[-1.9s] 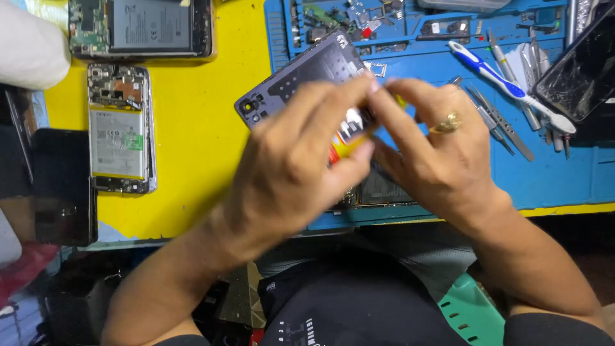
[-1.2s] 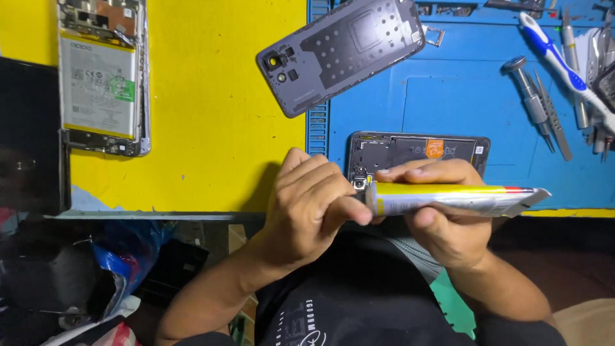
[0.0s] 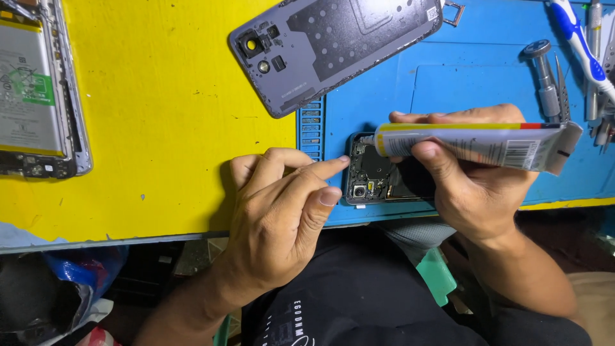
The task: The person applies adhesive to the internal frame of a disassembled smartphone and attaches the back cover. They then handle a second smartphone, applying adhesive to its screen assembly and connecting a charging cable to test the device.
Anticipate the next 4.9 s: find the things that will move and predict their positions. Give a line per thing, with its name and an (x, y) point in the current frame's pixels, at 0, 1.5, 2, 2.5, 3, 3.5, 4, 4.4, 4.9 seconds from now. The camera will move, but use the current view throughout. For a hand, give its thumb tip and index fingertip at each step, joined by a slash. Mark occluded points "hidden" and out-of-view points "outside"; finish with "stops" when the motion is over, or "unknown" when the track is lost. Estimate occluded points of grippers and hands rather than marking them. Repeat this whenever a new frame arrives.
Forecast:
glue tube: (476, 144) (452, 184) (443, 194) (459, 196) (483, 196) (502, 200) (521, 202) (538, 205) (560, 206)
left hand: (332, 194)/(347, 163) (332, 190)/(346, 159) (331, 188)/(347, 161) (332, 187)/(345, 159) (331, 183)/(346, 159) (329, 175)/(343, 163) (329, 170)/(338, 163) (334, 170)/(333, 163) (336, 170)/(329, 165)
right hand: (423, 145)/(445, 123) (400, 191)/(420, 164) (394, 208)/(401, 175) (403, 206)/(415, 174) (428, 201)/(438, 179) (446, 204)/(454, 184) (469, 204)/(481, 184) (490, 205)/(498, 186) (509, 204)/(523, 187)

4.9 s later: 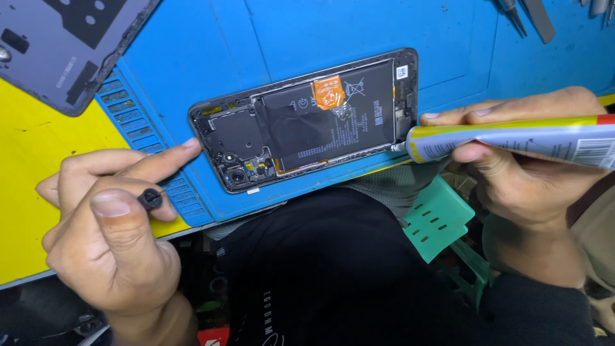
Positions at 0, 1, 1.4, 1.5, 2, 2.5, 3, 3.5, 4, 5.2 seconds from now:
glue tube: (519, 140) (559, 104) (578, 81) (582, 72) (605, 24) (574, 7) (525, 13) (457, 32) (382, 33) (267, 68)
left hand: (112, 191)/(181, 160) (116, 191)/(182, 210) (121, 194)/(181, 221) (120, 193)/(187, 215) (114, 194)/(188, 209) (106, 189)/(192, 175) (102, 190)/(186, 151) (110, 201)/(189, 156) (102, 203)/(183, 151) (90, 208)/(168, 159)
right hand: (451, 149)/(469, 121) (492, 103)/(521, 82) (511, 82)/(539, 59) (514, 76)/(533, 55) (532, 26)/(555, 7) (497, 15)/outside (447, 30)/outside (382, 51)/(413, 14) (319, 61)/(345, 3) (205, 109)/(209, 47)

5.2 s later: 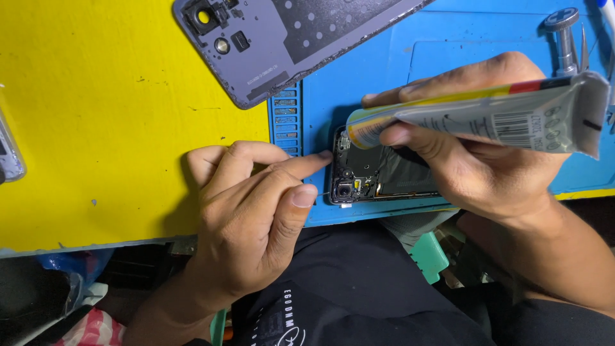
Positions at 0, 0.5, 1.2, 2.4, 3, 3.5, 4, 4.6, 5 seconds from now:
glue tube: (476, 117) (573, 204) (416, 237) (397, 274) (396, 287) (418, 259) outside outside outside
small black glue cap: hidden (349, 293) hidden (498, 292) (487, 311) (485, 262) outside outside outside
green phone back cover with gray inside: (298, 29) (298, 29) (298, 29) (298, 29) (298, 29) (298, 29) outside (472, 107) (470, 101)
left hand: (306, 189)/(329, 161) (349, 307)/(354, 260) (448, 286)/(448, 274) (445, 304)/(395, 311) (444, 317)/(393, 312) (472, 312)/(396, 285) (318, 61)/outside (430, 163)/(470, 155) (461, 149)/(493, 95)
right hand: (390, 130)/(419, 88) (531, 212)/(548, 148) (462, 322)/(454, 299) (473, 284)/(485, 274) (465, 313)/(461, 292) (485, 266)/(470, 236) outside (539, 105)/(586, 76) (508, 153)/(524, 159)

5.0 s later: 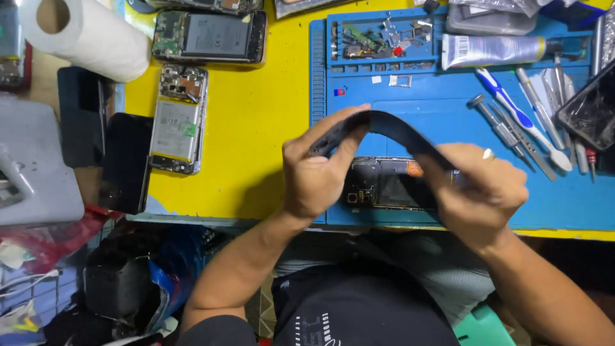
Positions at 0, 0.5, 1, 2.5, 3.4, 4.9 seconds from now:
green phone back cover with gray inside: (389, 127) (413, 217) (409, 186) (392, 182) (402, 177) (405, 182)
left hand: (365, 133)/(363, 110) (399, 206)/(406, 207) (333, 175)/(336, 170) (346, 194)/(355, 174) (400, 195)/(411, 179) (418, 193)/(432, 167)
right hand: (420, 153)/(428, 155) (438, 264)/(420, 206) (428, 218)/(417, 183) (414, 217)/(401, 181) (470, 211)/(468, 208) (454, 188)/(466, 159)

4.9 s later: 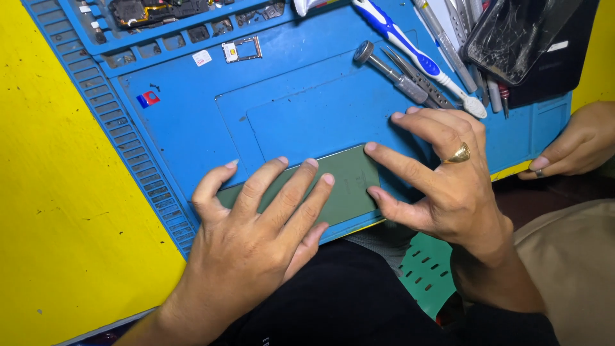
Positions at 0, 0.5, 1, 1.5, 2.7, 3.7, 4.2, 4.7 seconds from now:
green phone back cover with gray inside: (306, 194) (307, 195) (311, 199) (297, 203) (317, 203) (299, 215) (300, 213) (301, 210)
smartphone body with orange battery sticker: (306, 194) (307, 195) (311, 199) (297, 203) (317, 203) (299, 215) (300, 213) (301, 210)
left hand: (323, 216)/(328, 182) (324, 218)/(329, 180) (313, 227)/(293, 175) (247, 260)/(199, 204) (322, 232)/(315, 171) (240, 274)/(208, 214) (224, 267)/(208, 206) (207, 208)/(213, 204)
right hand: (364, 189)/(369, 148) (359, 196)/(364, 149) (334, 220)/(330, 159) (340, 217)/(329, 155) (342, 222)/(334, 164) (351, 215)/(344, 187) stops

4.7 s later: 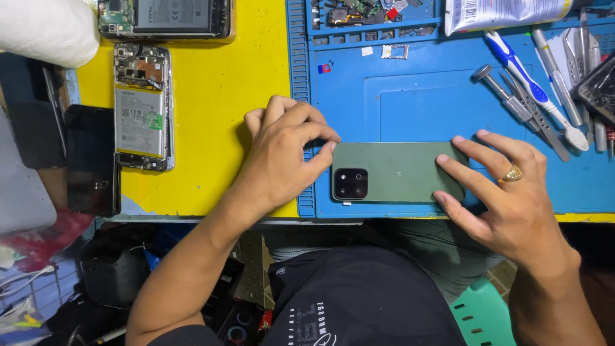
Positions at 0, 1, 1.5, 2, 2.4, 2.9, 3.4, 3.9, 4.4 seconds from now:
green phone back cover with gray inside: (399, 172) (399, 170) (399, 172) (397, 174) (404, 183) (426, 178) (375, 67) (393, 73) (408, 62)
smartphone body with orange battery sticker: (399, 172) (399, 170) (399, 172) (397, 174) (404, 183) (426, 178) (378, 67) (399, 72) (411, 64)
left hand: (334, 146)/(338, 147) (365, 140)/(368, 143) (380, 195)/(383, 139) (377, 195)/(358, 140) (377, 203)/(368, 154) (420, 222)/(417, 162) (415, 97)/(391, 28) (417, 118)/(397, 40) (410, 128)/(398, 37)
right hand: (437, 194)/(440, 162) (434, 193)/(442, 159) (432, 193)/(441, 160) (429, 191)/(438, 139) (440, 187)/(429, 152) (434, 159)/(434, 102) (409, 87)/(422, 25) (390, 129)/(411, 58) (405, 115)/(429, 40)

